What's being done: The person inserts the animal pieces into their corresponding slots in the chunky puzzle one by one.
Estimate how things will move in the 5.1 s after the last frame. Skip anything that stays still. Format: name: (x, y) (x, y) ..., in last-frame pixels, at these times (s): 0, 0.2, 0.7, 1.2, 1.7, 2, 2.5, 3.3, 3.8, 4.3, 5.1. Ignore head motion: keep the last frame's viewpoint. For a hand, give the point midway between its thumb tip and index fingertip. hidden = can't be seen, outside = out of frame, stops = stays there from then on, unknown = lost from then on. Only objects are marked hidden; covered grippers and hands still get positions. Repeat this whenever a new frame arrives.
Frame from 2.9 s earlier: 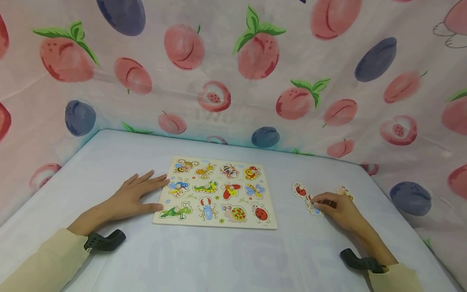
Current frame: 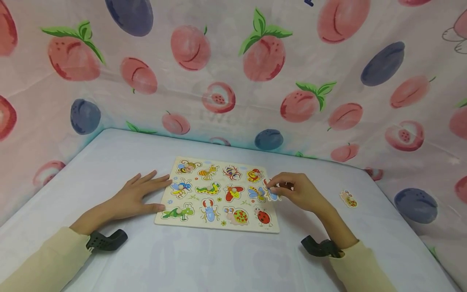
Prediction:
blue stag beetle puzzle piece: (272, 193) (265, 193) (254, 194) (241, 194) (224, 201) (216, 205) (213, 211) stops
right hand: (270, 190) (264, 189) (251, 190) (238, 191) (221, 197) (216, 201) (211, 206) (208, 209) (208, 210) (219, 196) (272, 179)

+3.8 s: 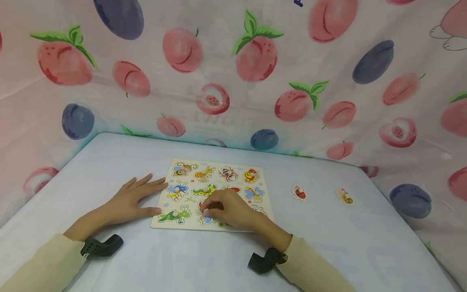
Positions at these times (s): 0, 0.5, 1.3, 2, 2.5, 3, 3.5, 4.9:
right hand: (204, 213) (215, 199) (268, 180) (301, 178) (324, 181) (337, 185) (347, 191) (346, 195)

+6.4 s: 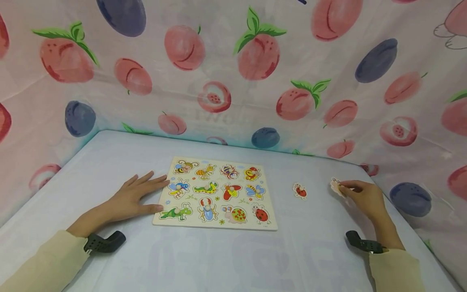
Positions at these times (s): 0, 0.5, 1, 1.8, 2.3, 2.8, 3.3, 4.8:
pink and yellow snail puzzle piece: (338, 188) (327, 184) (320, 180) (300, 179) (286, 178) (275, 181) (258, 186) (235, 207)
right hand: (341, 185) (330, 182) (324, 180) (304, 178) (290, 178) (279, 181) (262, 185) (237, 206)

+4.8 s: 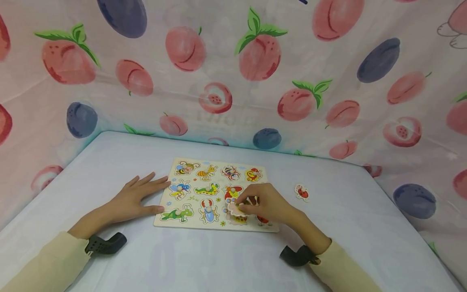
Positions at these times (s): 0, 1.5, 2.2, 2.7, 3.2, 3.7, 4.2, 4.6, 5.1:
right hand: (238, 207) (236, 216) stops

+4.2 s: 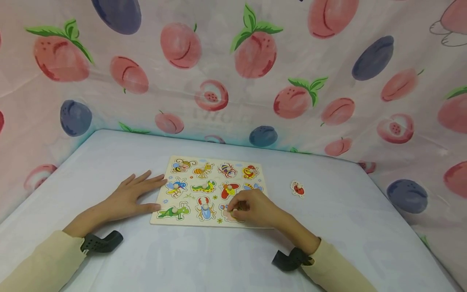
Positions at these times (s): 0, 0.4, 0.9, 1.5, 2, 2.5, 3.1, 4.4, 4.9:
right hand: (232, 214) (231, 214) (231, 213) (235, 205) (260, 187) (285, 181) (297, 182) stops

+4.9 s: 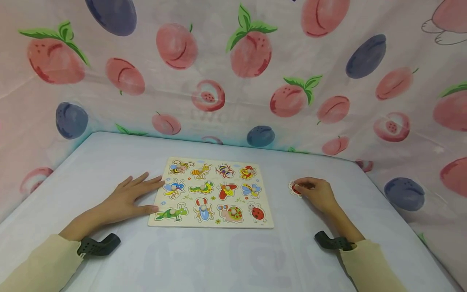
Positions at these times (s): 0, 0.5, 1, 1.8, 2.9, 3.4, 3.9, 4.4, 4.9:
red ladybug puzzle piece: (296, 188) (295, 188) (293, 186) (283, 190) (264, 199) (258, 207) stops
right hand: (296, 185) (294, 184) (291, 183) (282, 187) (264, 197) (259, 205) (257, 208) stops

